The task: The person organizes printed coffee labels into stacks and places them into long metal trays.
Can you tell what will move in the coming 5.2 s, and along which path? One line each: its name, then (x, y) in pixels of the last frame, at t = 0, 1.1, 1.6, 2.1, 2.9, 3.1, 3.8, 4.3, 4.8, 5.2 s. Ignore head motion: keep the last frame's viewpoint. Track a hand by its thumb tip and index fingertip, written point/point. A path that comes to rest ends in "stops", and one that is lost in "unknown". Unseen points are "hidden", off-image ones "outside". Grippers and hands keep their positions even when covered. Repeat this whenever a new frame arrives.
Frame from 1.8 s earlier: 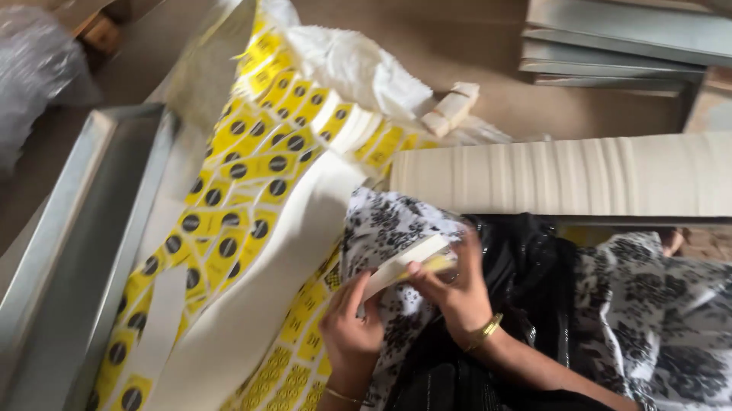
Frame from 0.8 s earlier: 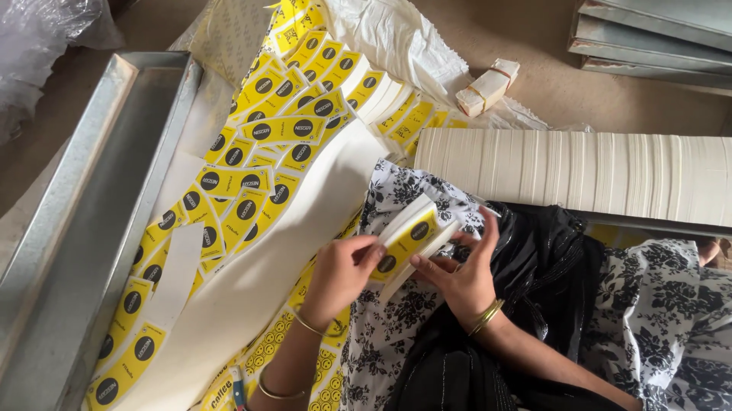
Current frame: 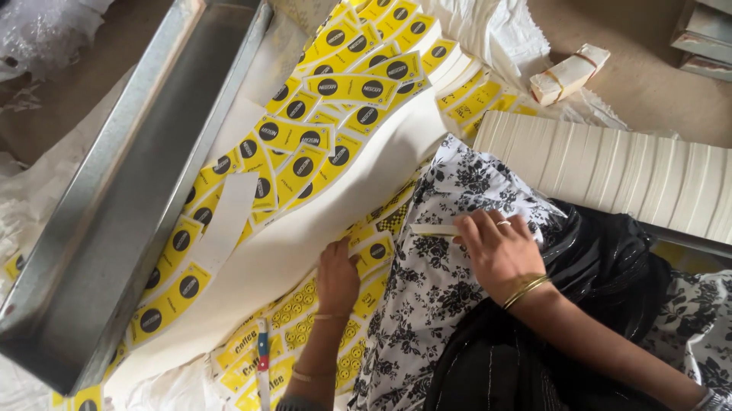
small stack of yellow coffee labels: (448, 231) outside outside outside outside outside outside outside hidden hidden
left hand: (354, 255)/(351, 242) (694, 178)/(723, 145) outside outside outside outside outside outside outside outside
right hand: (468, 235)/(462, 218) outside outside outside outside outside outside outside outside outside

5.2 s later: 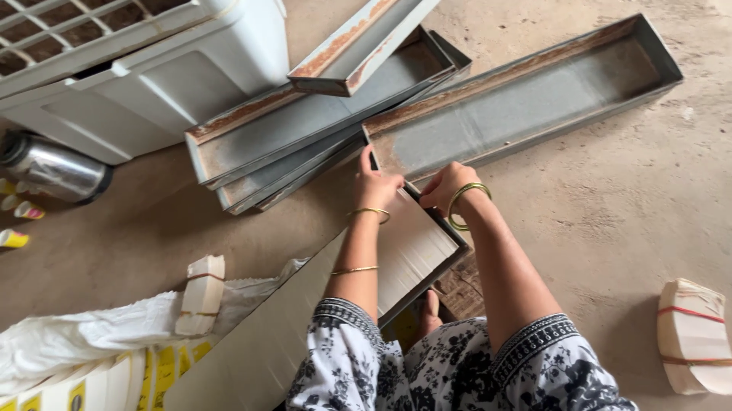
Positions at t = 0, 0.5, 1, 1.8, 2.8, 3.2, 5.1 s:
left hand: (400, 182)/(371, 148) (402, 184)/(371, 152) (407, 192)/(376, 165) (446, 234)/(401, 190) (389, 191)/(394, 183) (410, 192)/(383, 162) outside

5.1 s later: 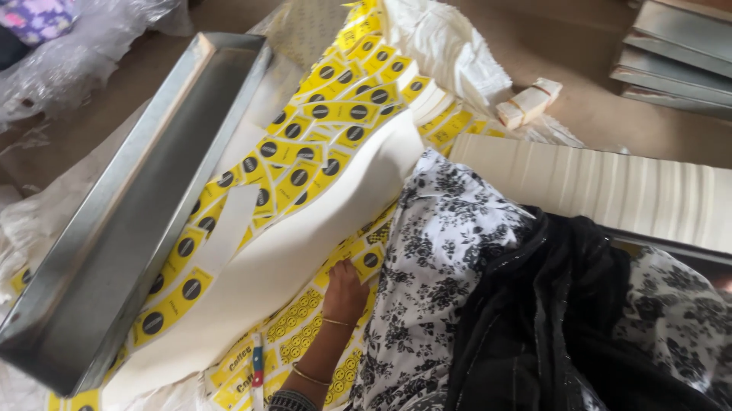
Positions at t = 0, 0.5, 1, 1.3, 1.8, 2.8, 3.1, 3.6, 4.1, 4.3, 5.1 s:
small stack of yellow coffee labels: (359, 266) (358, 267) (364, 241) (419, 246) (442, 228) (423, 233) (433, 231) outside outside outside outside
left hand: (366, 284)/(350, 265) (371, 280)/(349, 265) (375, 260)/(351, 240) (399, 245)/(402, 212) (426, 232)/(431, 223) (392, 242)/(386, 212) (409, 231)/(412, 223) outside outside outside outside

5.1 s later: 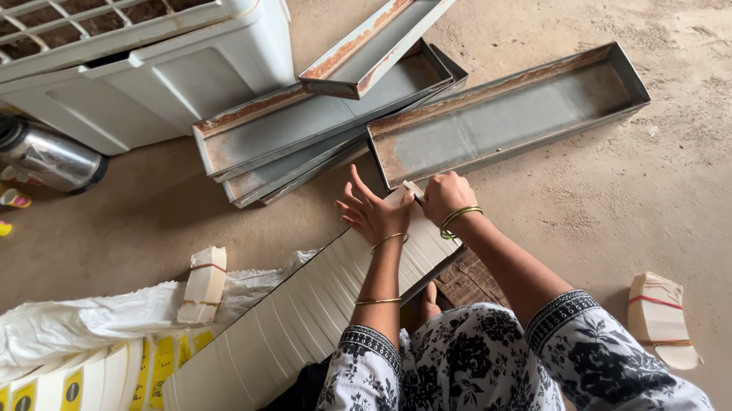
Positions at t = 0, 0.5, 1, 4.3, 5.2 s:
left hand: (410, 196)/(348, 167) (412, 192)/(350, 168) (410, 190)/(354, 168) outside outside
right hand: (426, 199)/(432, 202) (422, 203)/(427, 197) (422, 193)/(434, 188) outside outside

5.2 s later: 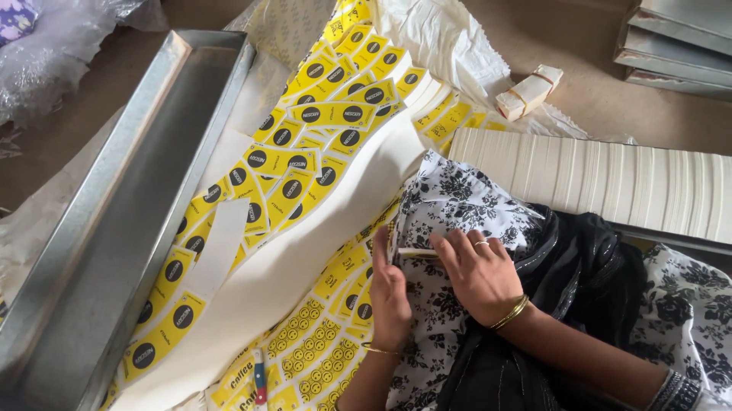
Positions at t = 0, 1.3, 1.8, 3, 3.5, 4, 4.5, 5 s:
thin stack of yellow coffee labels: (435, 252) outside outside outside outside outside outside outside
left hand: (404, 265)/(393, 228) outside outside outside outside outside outside outside
right hand: (451, 261)/(438, 232) outside outside outside outside outside outside outside

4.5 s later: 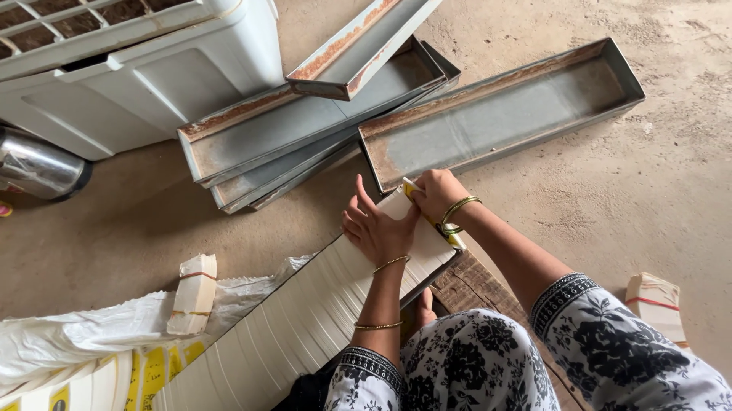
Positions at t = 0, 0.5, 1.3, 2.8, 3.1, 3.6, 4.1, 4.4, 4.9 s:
thin stack of yellow coffee labels: (432, 213) (424, 214) (423, 209) (424, 212) (424, 212) (427, 215) (421, 214) (420, 215) (415, 207)
left hand: (422, 202)/(357, 176) (412, 201)/(355, 179) (410, 204)/(354, 177) (413, 204)/(358, 176) (413, 203)/(355, 176) (411, 202)/(356, 176) (404, 207)/(353, 175) (404, 207)/(352, 175) (422, 241)/(402, 199)
right hand: (414, 194)/(418, 195) (407, 195)/(412, 195) (409, 194)/(413, 184) (404, 190)/(413, 189) (405, 192)/(411, 186) (403, 189)/(408, 186) (424, 210)/(428, 206) (417, 214)/(426, 211) (427, 213)/(426, 211)

